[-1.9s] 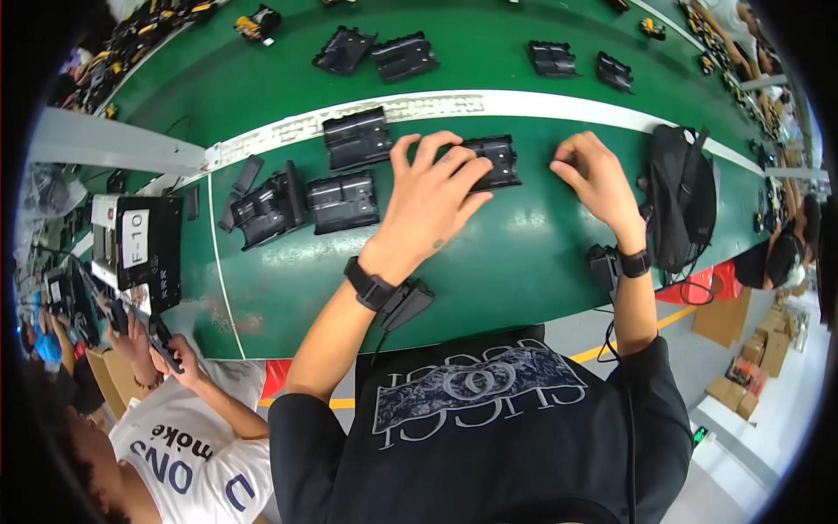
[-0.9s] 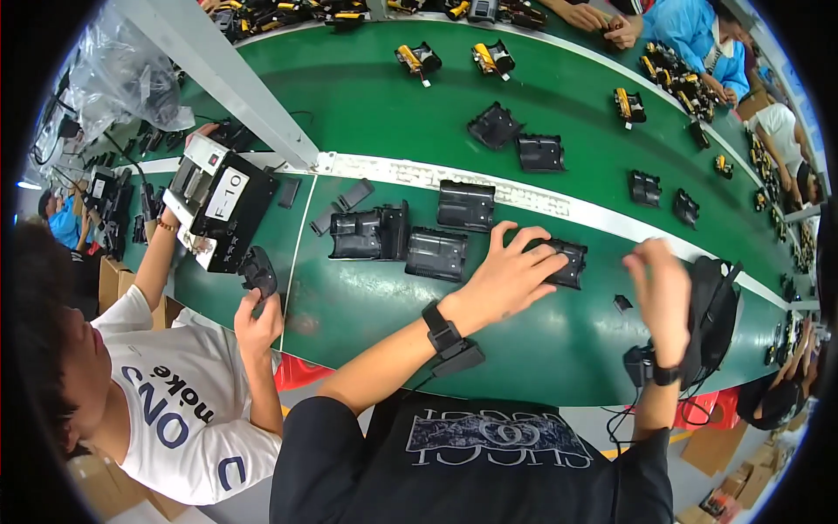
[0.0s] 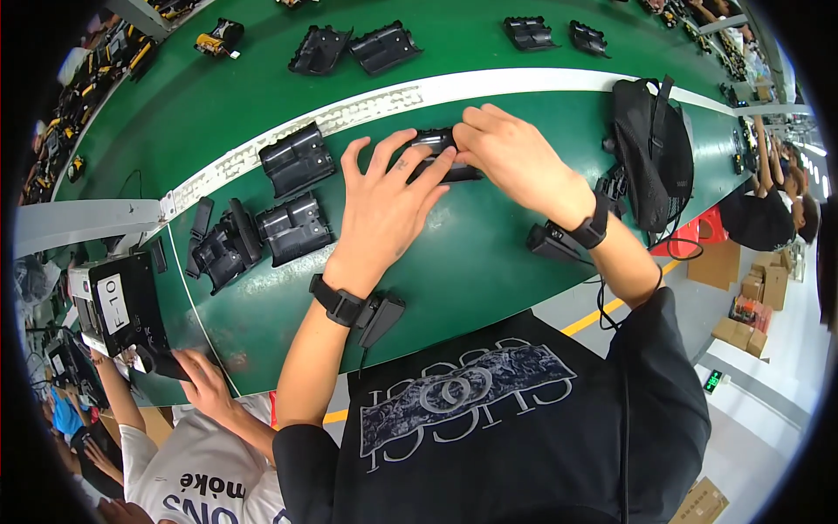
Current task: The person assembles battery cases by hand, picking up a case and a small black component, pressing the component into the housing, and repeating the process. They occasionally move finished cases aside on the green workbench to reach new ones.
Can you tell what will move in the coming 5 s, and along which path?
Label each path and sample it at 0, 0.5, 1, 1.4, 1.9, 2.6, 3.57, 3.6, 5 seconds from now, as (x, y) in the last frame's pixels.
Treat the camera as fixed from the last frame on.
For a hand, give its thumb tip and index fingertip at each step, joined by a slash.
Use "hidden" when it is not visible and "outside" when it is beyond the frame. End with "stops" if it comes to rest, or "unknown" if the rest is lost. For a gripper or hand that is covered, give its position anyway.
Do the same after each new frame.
black battery case: (443, 155) (448, 151) (521, 5) (544, 32) stops
black battery case: (384, 47) (384, 47) (405, 36) (422, 29) (454, 153) (469, 156) (461, 152) (460, 151) (469, 102)
left hand: (440, 190)/(448, 154) (435, 181)/(446, 146) (502, 38)/(486, 6) (429, 55)/(420, 24) (446, 188)/(448, 144) (458, 189)/(468, 150) (451, 175)/(473, 142) (451, 175)/(474, 141) (463, 93)/(459, 91)
right hand: (462, 158)/(468, 146) (459, 141)/(461, 131) (536, 160)/(544, 139) (557, 159)/(560, 146) (541, 162)/(541, 153) (479, 161)/(483, 152) (490, 149)/(485, 137) (489, 148)/(484, 137) (589, 136)/(600, 131)

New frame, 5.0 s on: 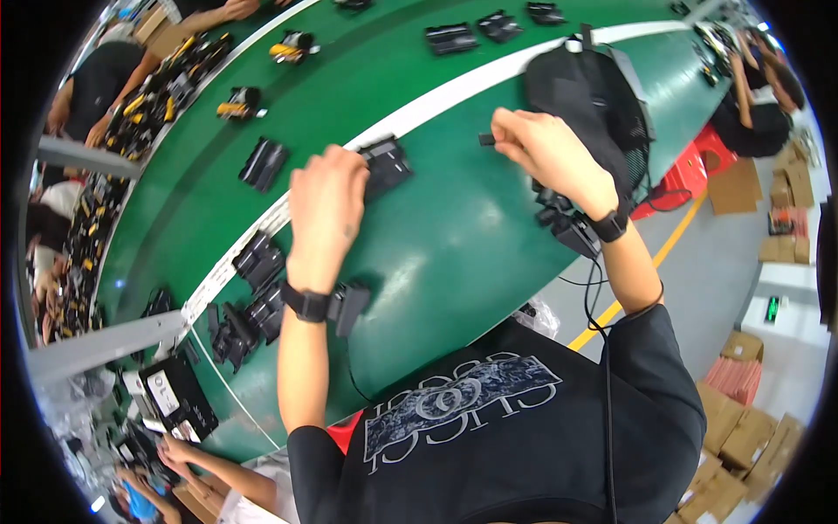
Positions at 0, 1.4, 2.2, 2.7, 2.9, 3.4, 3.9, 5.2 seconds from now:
black battery case: (380, 168) (310, 136) stops
black battery case: (263, 164) (372, 234) (377, 232) (246, 168) stops
black battery case: (258, 258) (258, 258) (258, 258) (258, 258) (258, 258) (258, 258) (258, 258) (281, 255)
small black component: (486, 139) (383, 232) hidden hidden hidden hidden hidden hidden
left hand: (355, 172)/(353, 170) (390, 260)/(376, 228) (387, 253)/(378, 223) (250, 176)/(237, 156) (248, 207)/(230, 183) (215, 284)/(220, 262) (208, 296)/(211, 269) (295, 282)/(283, 251)
right hand: (495, 151)/(503, 140) (392, 231)/(395, 221) (406, 205)/(403, 190) (535, 177)/(538, 164) (532, 180)/(538, 169) (544, 221)/(539, 192) (534, 209)/(533, 187) (422, 248)/(423, 237)

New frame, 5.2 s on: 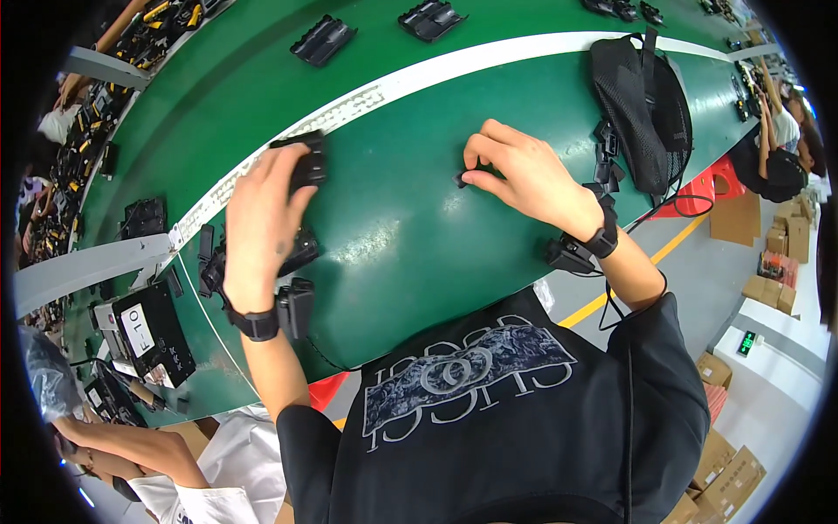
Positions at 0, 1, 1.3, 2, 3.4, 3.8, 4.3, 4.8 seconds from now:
black battery case: (300, 159) (402, 185) (400, 187) (364, 105) (347, 62) stops
black battery case: (300, 249) (300, 249) (300, 249) (300, 249) (385, 209) (389, 213) (384, 212) (394, 212)
small black component: hidden hidden hidden hidden (468, 168) (408, 210) hidden hidden
left hand: (311, 193)/(304, 154) (410, 218)/(405, 180) (407, 219)/(403, 186) (366, 122)/(346, 96) (373, 244)/(360, 208) (396, 240)/(390, 202) (396, 238)/(397, 203) (401, 230)/(406, 198)
right hand: (471, 177)/(475, 165) (424, 186)/(430, 176) (423, 183)/(426, 177) (584, 178)/(595, 145) (472, 176)/(475, 166) (419, 208)/(419, 196) (411, 208)/(417, 196) (416, 200)/(424, 190)

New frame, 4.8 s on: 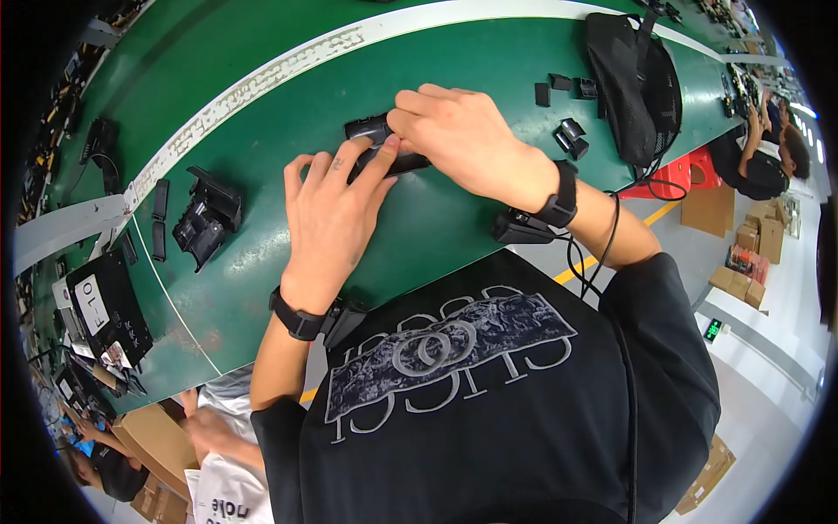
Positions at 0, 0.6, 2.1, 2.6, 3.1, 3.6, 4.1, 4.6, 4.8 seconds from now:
black battery case: (386, 144) outside stops
black battery case: (217, 196) hidden (304, 192) (361, 202) (381, 183) (396, 188) (393, 187) (403, 187) (413, 182)
black battery case: (200, 231) hidden (274, 221) stops
small black component: (542, 94) hidden (446, 125) (421, 164) (422, 190) (411, 172) (399, 186) hidden hidden
left hand: (385, 185)/(393, 145) (222, 133)/(194, 82) (275, 223)/(273, 188) (304, 191)/(314, 167) (369, 223)/(354, 204) (390, 202)/(389, 170) (378, 197)/(385, 173) (414, 218)/(404, 185) (420, 217)/(415, 182)
right hand: (405, 149)/(415, 137) (538, 108)/(536, 74) (457, 129)/(462, 119) (436, 156)/(438, 144) (438, 199)/(437, 186) (432, 175)/(428, 161) (418, 183)/(418, 171) (423, 183)/(426, 170) (427, 183)/(430, 168)

